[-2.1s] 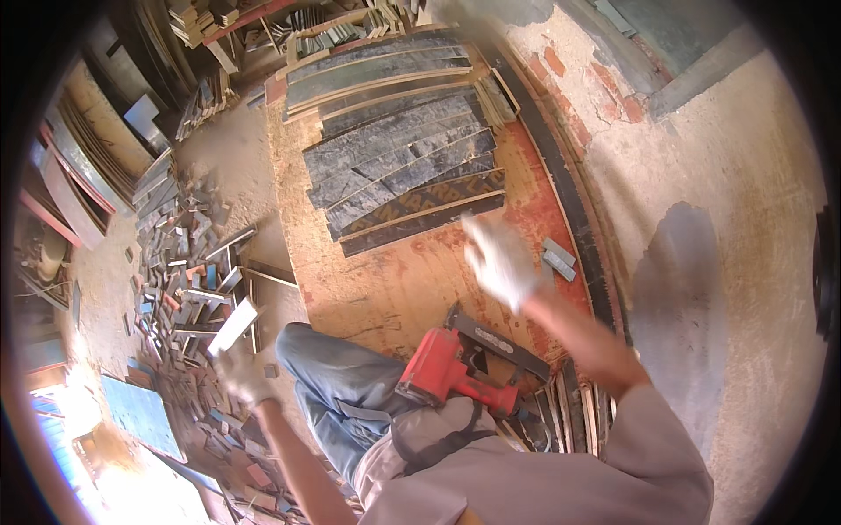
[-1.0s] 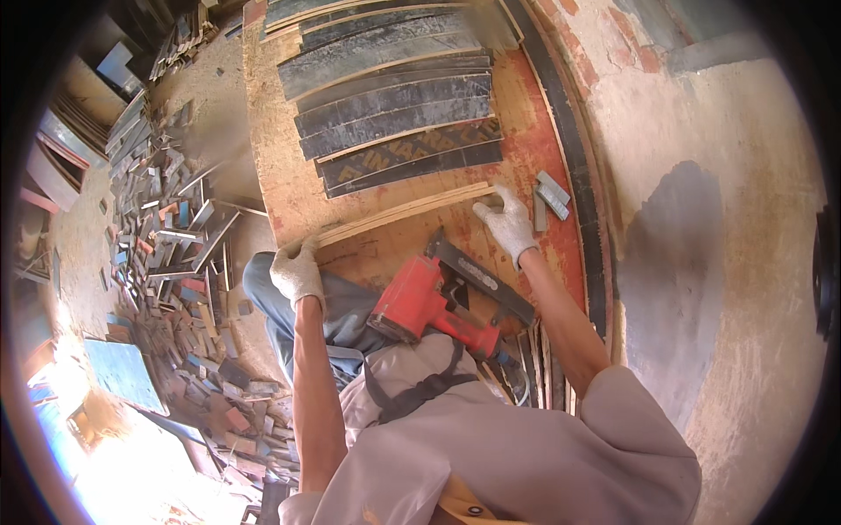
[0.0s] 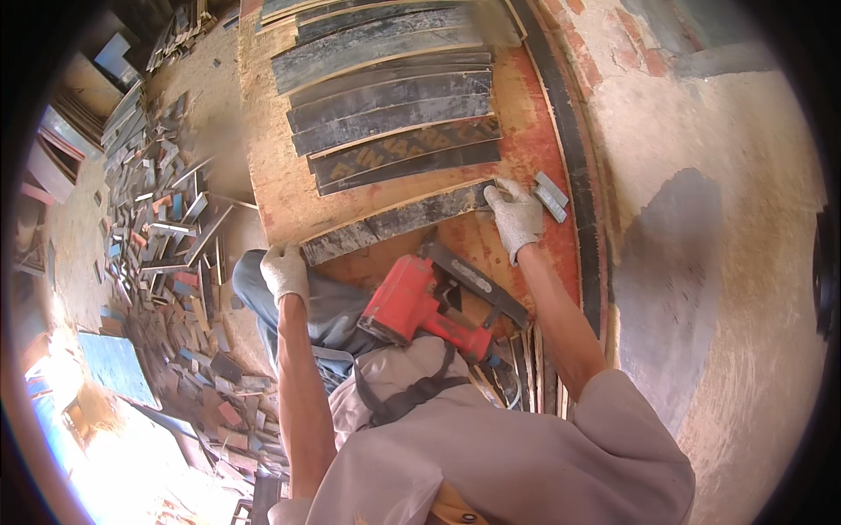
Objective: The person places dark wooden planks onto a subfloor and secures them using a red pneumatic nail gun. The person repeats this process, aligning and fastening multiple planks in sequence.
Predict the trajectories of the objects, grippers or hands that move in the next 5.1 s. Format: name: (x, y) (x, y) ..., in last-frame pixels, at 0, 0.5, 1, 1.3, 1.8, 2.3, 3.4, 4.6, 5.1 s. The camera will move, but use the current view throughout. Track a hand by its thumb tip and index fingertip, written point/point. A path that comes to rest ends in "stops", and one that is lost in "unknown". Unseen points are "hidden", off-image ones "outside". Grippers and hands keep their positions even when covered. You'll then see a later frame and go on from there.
red pneumatic nail gun: (420, 302) (420, 302) (420, 302) (420, 302) (420, 302) (420, 302) (420, 302) (547, 224) (545, 223)
left hand: (293, 243)/(294, 243) (301, 245)/(293, 243) (301, 250)/(294, 247) (300, 253)/(293, 251) (393, 250)/(373, 213) (395, 248)/(383, 213) (393, 217)/(391, 214) stops
right hand: (486, 188)/(490, 178) (479, 190)/(482, 182) (479, 201)/(483, 189) (480, 200)/(482, 193) (480, 199)/(483, 193) (480, 197)/(482, 194) (482, 197)/(482, 195) (530, 254)/(531, 261) (530, 249)/(527, 253)

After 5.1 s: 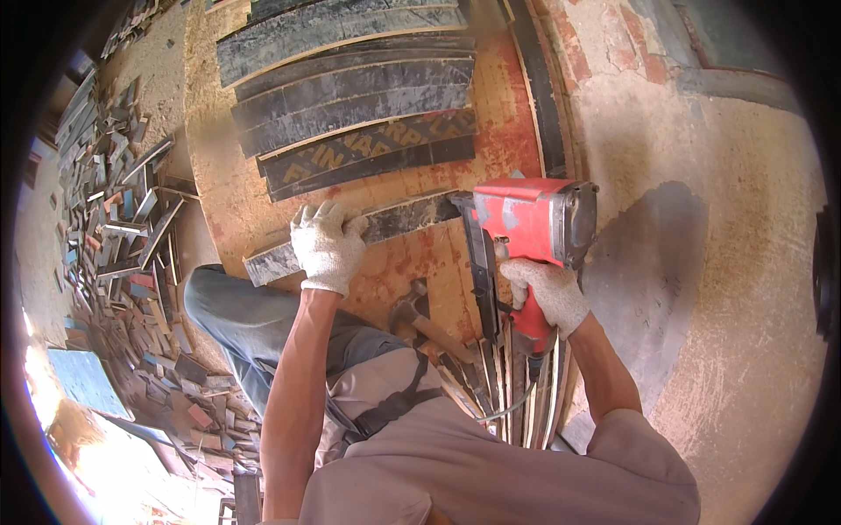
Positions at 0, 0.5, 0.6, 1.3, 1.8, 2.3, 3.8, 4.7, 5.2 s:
red pneumatic nail gun: (526, 239) (499, 243) (504, 243) (473, 253) (495, 270) (461, 278) (483, 272) (426, 298) (407, 303)
pair of mottled dark planks: (363, 228) (358, 227) (358, 228) (330, 239) (392, 223) (408, 220) (387, 221) (221, 255) hidden
left hand: (358, 221)/(354, 222) (360, 219)/(356, 221) (360, 220)/(355, 221) (260, 228)/(239, 242) (301, 244)/(313, 244) (325, 240)/(335, 240) (296, 240)/(310, 239) (134, 315)/(130, 297) (278, 180)/(259, 173)
right hand: (507, 264)/(503, 266) (481, 273)/(480, 285) (483, 268)/(479, 280) (455, 281)/(453, 284) (477, 295)/(479, 307) (445, 305)/(448, 313) (463, 292)/(475, 303) (420, 318)/(445, 276) (459, 132)/(478, 122)

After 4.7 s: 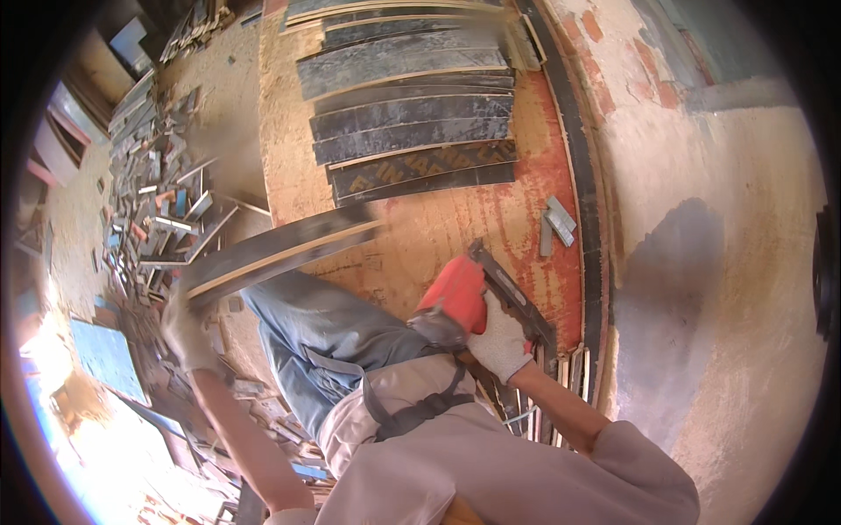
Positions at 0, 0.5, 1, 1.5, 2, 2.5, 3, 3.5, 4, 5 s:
red pneumatic nail gun: (467, 304) (447, 306) stops
pair of dark planks with yellow lettering: (422, 171) (421, 169) (401, 228) (410, 231) (406, 219) (421, 238) (408, 243) (412, 242) (420, 240) (420, 244)
left hand: (186, 290)/(183, 275) (338, 192)/(321, 185) (313, 254)/(307, 233) (313, 241)/(306, 236) (317, 241)/(303, 236) (311, 239)/(305, 253) (305, 244)/(303, 255) (316, 250)/(308, 251) (325, 240)/(322, 245) (317, 249)/(312, 247)
right hand: (459, 326)/(484, 290) (498, 161)/(514, 153) (490, 222)/(497, 203) (487, 230)/(499, 207) (495, 190)/(499, 198) (521, 221)/(514, 217) (496, 219)/(497, 213) (498, 232)/(501, 214) (515, 238)/(513, 227) (514, 220)/(511, 214)

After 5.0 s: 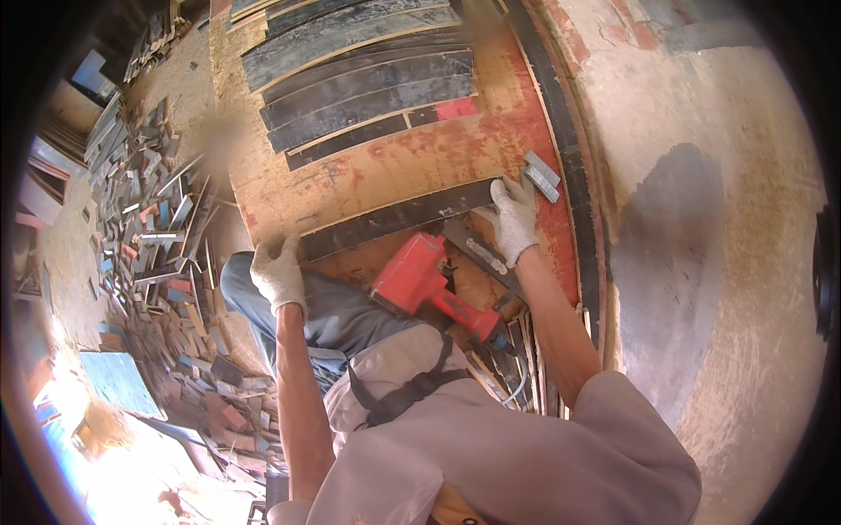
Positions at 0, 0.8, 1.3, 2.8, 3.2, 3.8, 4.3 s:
left hand: (292, 235)/(288, 234) (294, 241)/(284, 239) (295, 247)/(288, 245) (295, 245)/(285, 245) (395, 240)/(376, 205) (395, 211)/(387, 209) (391, 209)/(385, 209)
right hand: (495, 182)/(491, 175) (479, 189)/(479, 184) (480, 194)/(482, 185) (478, 195)/(482, 192) (475, 189)/(480, 187) (479, 196)/(488, 191) (439, 311)/(455, 263)

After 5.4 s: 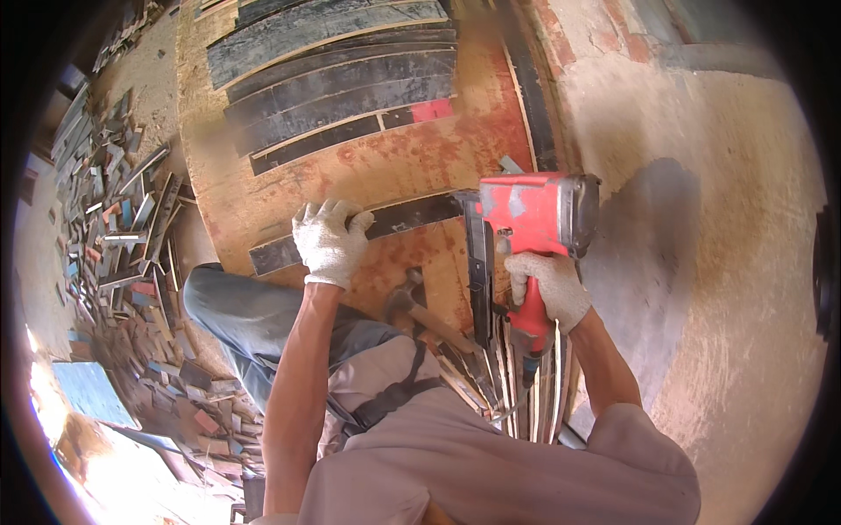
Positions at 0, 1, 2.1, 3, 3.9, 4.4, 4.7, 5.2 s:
red pneumatic nail gun: (526, 232) (468, 242) (462, 266) (435, 278) (380, 300) stops
pair of dark planks with yellow lettering: (364, 226) (358, 225) (408, 216) (408, 212) hidden hidden hidden hidden
pair of dark grey planks: (347, 108) (347, 108) (347, 108) (347, 108) (340, 105) (381, 137) (385, 162) (401, 205)
left hand: (365, 216)/(356, 217) (363, 213)/(350, 210) (327, 230)/(334, 235) (327, 223)/(335, 233) (246, 141)/(230, 119) (307, 187)/(284, 153) (294, 216)/(274, 182) (256, 226)/(248, 220)
right hand: (513, 261)/(504, 255) (459, 275)/(459, 290) (449, 298)/(453, 313) (425, 318)/(428, 303) (432, 79)/(459, 50) (473, 108)/(498, 77) (484, 157)/(489, 133) (534, 202)/(529, 186)

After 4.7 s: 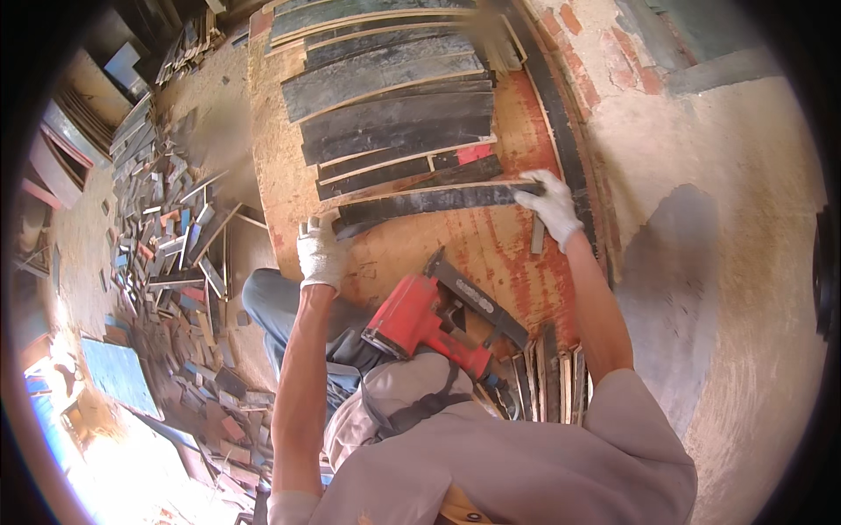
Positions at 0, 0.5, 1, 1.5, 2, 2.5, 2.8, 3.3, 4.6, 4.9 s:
pair of dark grey planks: (431, 199) (444, 238) (398, 221) (408, 207) (423, 234) (396, 238) (402, 238) (402, 240) (394, 256) (397, 252)
left hand: (349, 242)/(333, 211) (314, 247)/(307, 241) (313, 243)/(298, 232) (318, 239)/(297, 234) (304, 245)/(302, 245) (298, 249)/(298, 252) (311, 250)/(301, 250) (311, 253)/(303, 249) (305, 267)/(290, 266) (351, 258)/(331, 234)
right hand: (518, 196)/(522, 174) (563, 235)/(559, 221) (486, 218)/(480, 203) (492, 172)/(496, 162) (520, 225)/(523, 211) (480, 226)/(483, 214) (480, 221)/(485, 213) (486, 217)/(487, 212) (478, 228)/(479, 226) (478, 226)/(479, 227)

